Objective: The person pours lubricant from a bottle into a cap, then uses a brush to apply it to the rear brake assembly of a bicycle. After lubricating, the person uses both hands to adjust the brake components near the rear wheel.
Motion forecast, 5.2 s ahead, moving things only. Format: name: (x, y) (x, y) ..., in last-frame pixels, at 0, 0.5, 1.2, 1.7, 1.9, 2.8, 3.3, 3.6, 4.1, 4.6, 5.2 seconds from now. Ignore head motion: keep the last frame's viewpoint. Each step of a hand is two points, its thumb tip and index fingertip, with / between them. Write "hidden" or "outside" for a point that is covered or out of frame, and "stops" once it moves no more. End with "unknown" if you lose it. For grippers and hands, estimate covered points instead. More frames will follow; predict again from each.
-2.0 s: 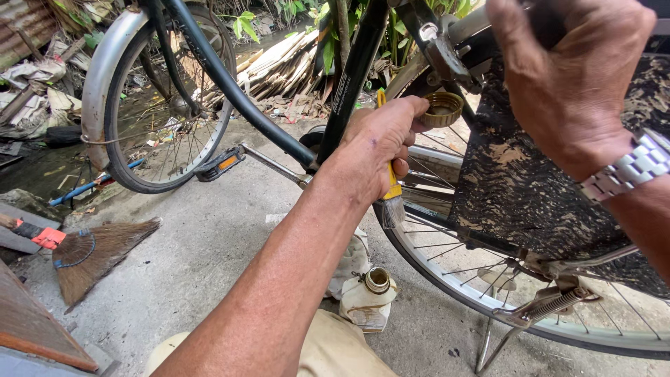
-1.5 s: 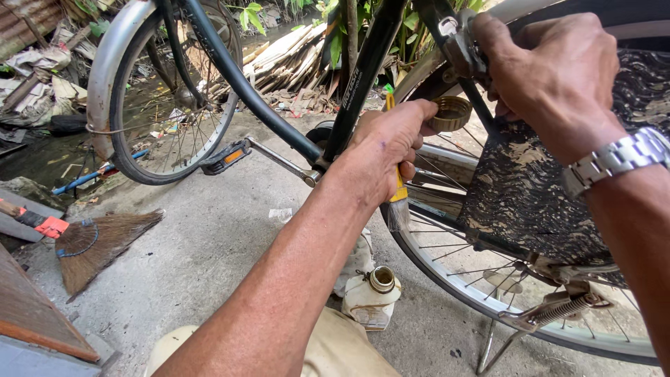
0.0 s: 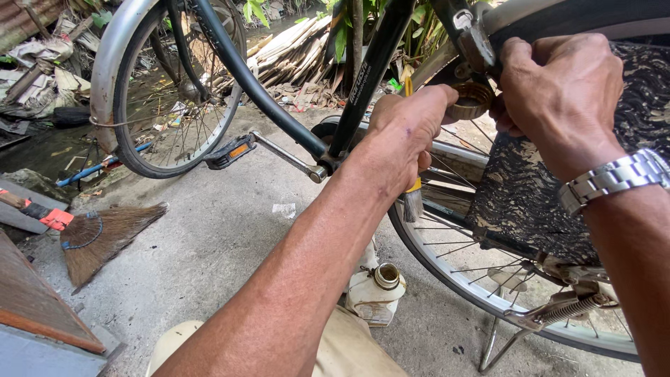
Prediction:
yellow-handled paintbrush: (412, 173) (410, 174) (431, 172) (429, 117) (461, 25) (481, 22) hidden hidden hidden hidden hidden
gold bottle cap: (469, 101) (464, 93) (511, 97) (516, 84) (509, 90) (511, 89) (504, 90) (516, 89) (522, 102) (511, 100) (513, 96)
left hand: (448, 96)/(428, 124) (443, 95)/(427, 118) (489, 94)/(470, 121) (448, 7)/(441, 45) outside/(416, 4) outside/(445, 3) unknown
right hand: (522, 44)/(518, 66) (515, 31)/(512, 55) (495, 126)/(508, 77) (503, 102)/(528, 20) (497, 109)/(518, 30) (491, 104)/(521, 25) (495, 103)/(511, 39) (504, 104)/(517, 39) (497, 114)/(518, 74) (499, 117)/(522, 46) (496, 112)/(520, 46)

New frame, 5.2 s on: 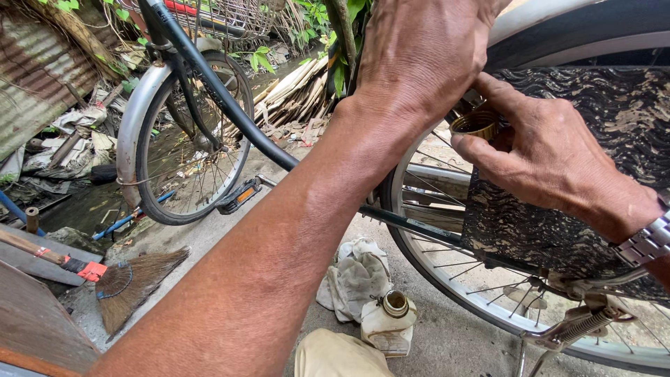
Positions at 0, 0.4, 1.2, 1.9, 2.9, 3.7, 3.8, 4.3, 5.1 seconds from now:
yellow-handled paintbrush: hidden hidden hidden (464, 56) hidden (459, 86) (475, 80) (474, 57) hidden
gold bottle cap: (474, 126) (473, 126) (471, 126) (488, 121) (501, 126) (492, 133) (496, 134) (495, 132) (476, 120)
left hand: outside/(486, 1) (469, 4)/(461, 20) (464, 22)/(455, 34) (442, 28)/(431, 42) unknown
right hand: (458, 142)/(474, 81) (461, 141)/(469, 79) (458, 143)/(470, 76) (470, 137)/(497, 92) (482, 139)/(502, 106) (477, 150)/(497, 114) (476, 149)/(498, 112) (477, 149)/(499, 111) (456, 135)/(480, 97)

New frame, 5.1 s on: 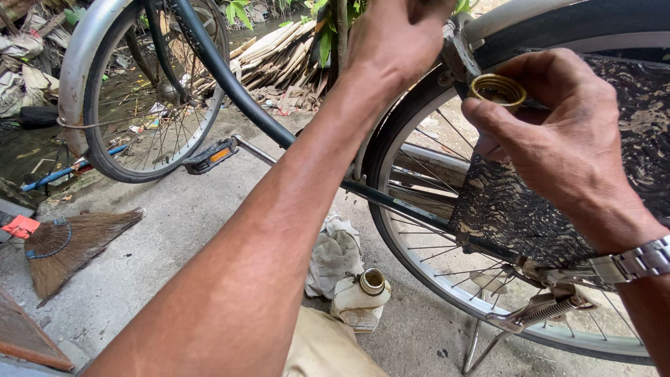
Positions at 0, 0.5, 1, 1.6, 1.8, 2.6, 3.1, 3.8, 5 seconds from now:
yellow-handled paintbrush: hidden hidden (422, 6) (416, 9) (420, 9) hidden hidden (488, 51) hidden
gold bottle cap: (497, 93) (497, 91) (502, 74) (488, 57) (478, 60) (491, 97) (490, 96) (497, 96) (480, 122)
left hand: (435, 10)/(428, 28) (445, 27)/(441, 20) (437, 25)/(445, 14) (446, 21)/(442, 19) (446, 19)/(442, 18) (445, 17)/(438, 20) (439, 5)/(425, 20) (506, 1)/(500, 19) outside
right hand: (476, 107)/(504, 70) (471, 104)/(503, 65) (479, 92)/(506, 55) (463, 86)/(486, 36) (456, 86)/(466, 32) (471, 124)/(485, 74) (468, 124)/(486, 75) (467, 120)/(492, 78) (461, 146)/(484, 78)

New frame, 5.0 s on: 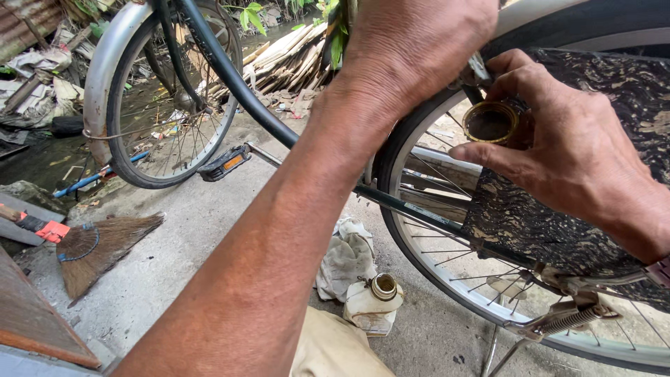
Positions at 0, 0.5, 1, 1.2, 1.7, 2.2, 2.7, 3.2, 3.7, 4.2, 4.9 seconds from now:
yellow-handled paintbrush: hidden hidden (496, 12) (408, 2) hidden hidden hidden hidden hidden hidden hidden
gold bottle cap: (490, 123) (497, 125) (489, 122) (491, 120) (489, 119) (494, 122) (499, 126) (486, 121) (483, 125) (489, 117) (490, 105)
left hand: outside (494, 25)/(495, 15) outside (380, 1)/outside outside (512, 8)/(503, 27) outside/(502, 19) outside/(516, 1) outside/(517, 7) outside outside
right hand: (470, 148)/(492, 76) (474, 160)/(499, 75) (467, 154)/(488, 81) (465, 151)/(489, 84) (462, 151)/(491, 90) (465, 137)/(500, 95) (468, 139)/(507, 91) (457, 148)/(491, 89) (459, 150)/(489, 85) (460, 141)/(501, 60) (459, 135)/(489, 42)

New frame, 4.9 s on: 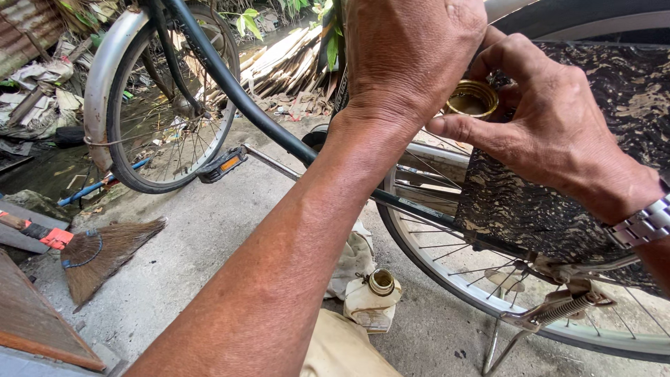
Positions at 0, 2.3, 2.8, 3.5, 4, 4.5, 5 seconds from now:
yellow-handled paintbrush: hidden (526, 38) (511, 55) (494, 18) (518, 25) (497, 32) (477, 40)
gold bottle cap: (471, 102) (513, 113) (518, 103) (503, 113) (507, 112) (508, 119) (494, 160)
left hand: outside (501, 11)/(496, 26) (501, 9)/(506, 13) outside/(460, 2) (510, 12)/(501, 20) (475, 23)/(472, 25) (442, 17)/(435, 36)
right hand: (443, 132)/(468, 41) (483, 125)/(530, 84) (482, 127)/(531, 86) (474, 134)/(518, 83) (478, 131)/(521, 87) (477, 140)/(521, 94) (467, 179)/(500, 143)

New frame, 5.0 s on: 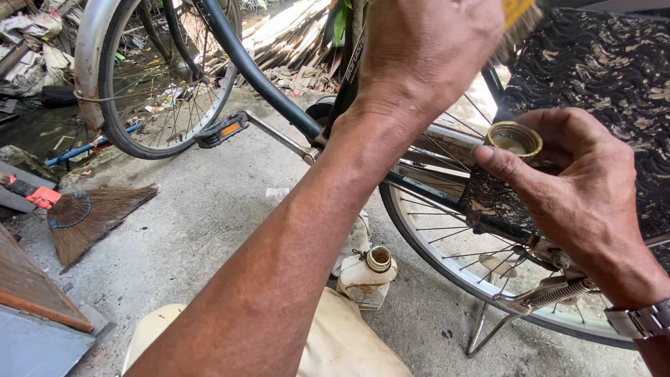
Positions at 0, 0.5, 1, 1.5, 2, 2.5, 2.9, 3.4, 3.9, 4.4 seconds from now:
yellow-handled paintbrush: (513, 10) (516, 18) (426, 23) (411, 162) (390, 241) (395, 266) (409, 287) (403, 308) (404, 323) (398, 323)
gold bottle cap: (514, 141) (511, 106) (489, 138) (437, 216) (412, 272) (419, 291) (422, 309) (417, 330) (425, 336) (414, 336)
left hand: outside/(468, 4) outside outside/(410, 23) (402, 128)/(408, 142) (385, 216)/(383, 224) (389, 256)/(392, 252) (401, 283)/(403, 276) (395, 299)/(386, 297) (393, 321)/(388, 311) (392, 324)/(384, 314)
right hand: (485, 158)/(521, 125) (481, 118)/(523, 87) (462, 153)/(493, 126) (420, 228)/(445, 200) (398, 283)/(420, 260) (406, 301)/(426, 283) (407, 318)/(425, 301) (408, 340)/(423, 320) (409, 347)/(426, 328) (411, 338)/(435, 321)

